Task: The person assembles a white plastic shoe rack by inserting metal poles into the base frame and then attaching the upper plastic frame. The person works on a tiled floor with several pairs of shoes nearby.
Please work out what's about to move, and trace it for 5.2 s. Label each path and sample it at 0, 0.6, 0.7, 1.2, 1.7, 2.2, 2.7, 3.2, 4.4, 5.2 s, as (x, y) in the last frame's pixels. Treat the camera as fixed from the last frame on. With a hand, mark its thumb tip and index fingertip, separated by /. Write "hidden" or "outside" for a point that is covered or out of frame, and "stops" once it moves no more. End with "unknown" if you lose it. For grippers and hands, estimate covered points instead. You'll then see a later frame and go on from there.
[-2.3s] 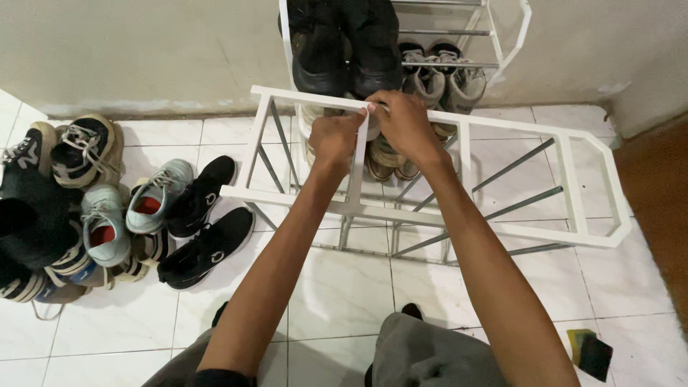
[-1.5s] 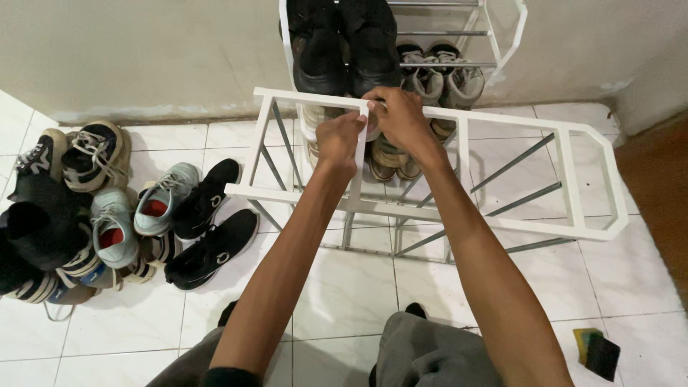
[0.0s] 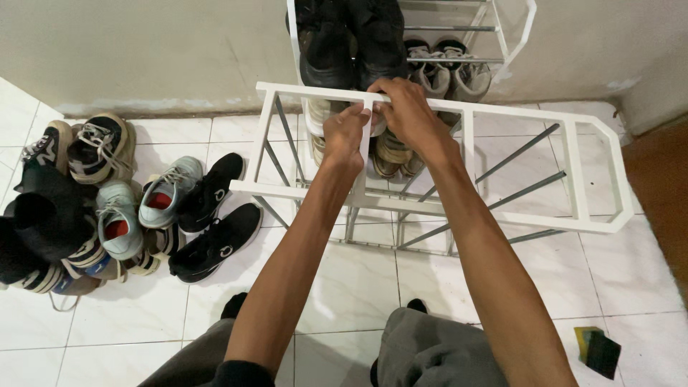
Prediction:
left hand: (367, 112)/(368, 105) (368, 113)/(368, 105) (368, 112)/(369, 105) (367, 113)/(369, 104) (369, 113)/(368, 106) (368, 116)/(367, 107) (368, 111)/(360, 101) (370, 115)/(358, 85) stops
right hand: (377, 105)/(370, 96) (377, 106)/(372, 94) (378, 106)/(372, 94) (379, 103)/(375, 95) (383, 108)/(380, 101) (379, 108)/(375, 103) (372, 100)/(372, 93) (369, 92)/(371, 90) (370, 91)/(373, 87) (385, 114)/(384, 97)

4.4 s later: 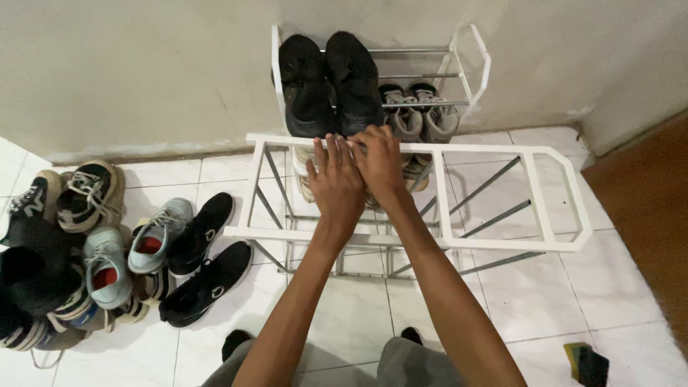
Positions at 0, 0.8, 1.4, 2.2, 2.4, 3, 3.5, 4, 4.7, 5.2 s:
white plastic shoe rack frame: (414, 196) (404, 195) (404, 204) (405, 196) (406, 197) (408, 195) (406, 197) stops
small white plastic scrap: hidden hidden (451, 223) (446, 239) (446, 238) (448, 241) (449, 236) (446, 234) (448, 236) (449, 242)
left hand: (354, 164)/(340, 137) (354, 165)/(341, 140) (397, 203)/(400, 193) (441, 247)/(441, 220) (438, 250)/(441, 220) (440, 251)/(442, 221) (443, 252)/(439, 222) (443, 252)/(437, 221) (440, 254)/(439, 222) (443, 255)/(438, 233)
right hand: (350, 141)/(352, 138) (364, 163)/(362, 147) (447, 232)/(443, 217) (453, 255)/(450, 230) (447, 256)/(446, 225) (447, 257)/(447, 230) (443, 250)/(447, 230) (439, 249)/(443, 229) (440, 252)/(446, 232) (441, 250)/(444, 238)

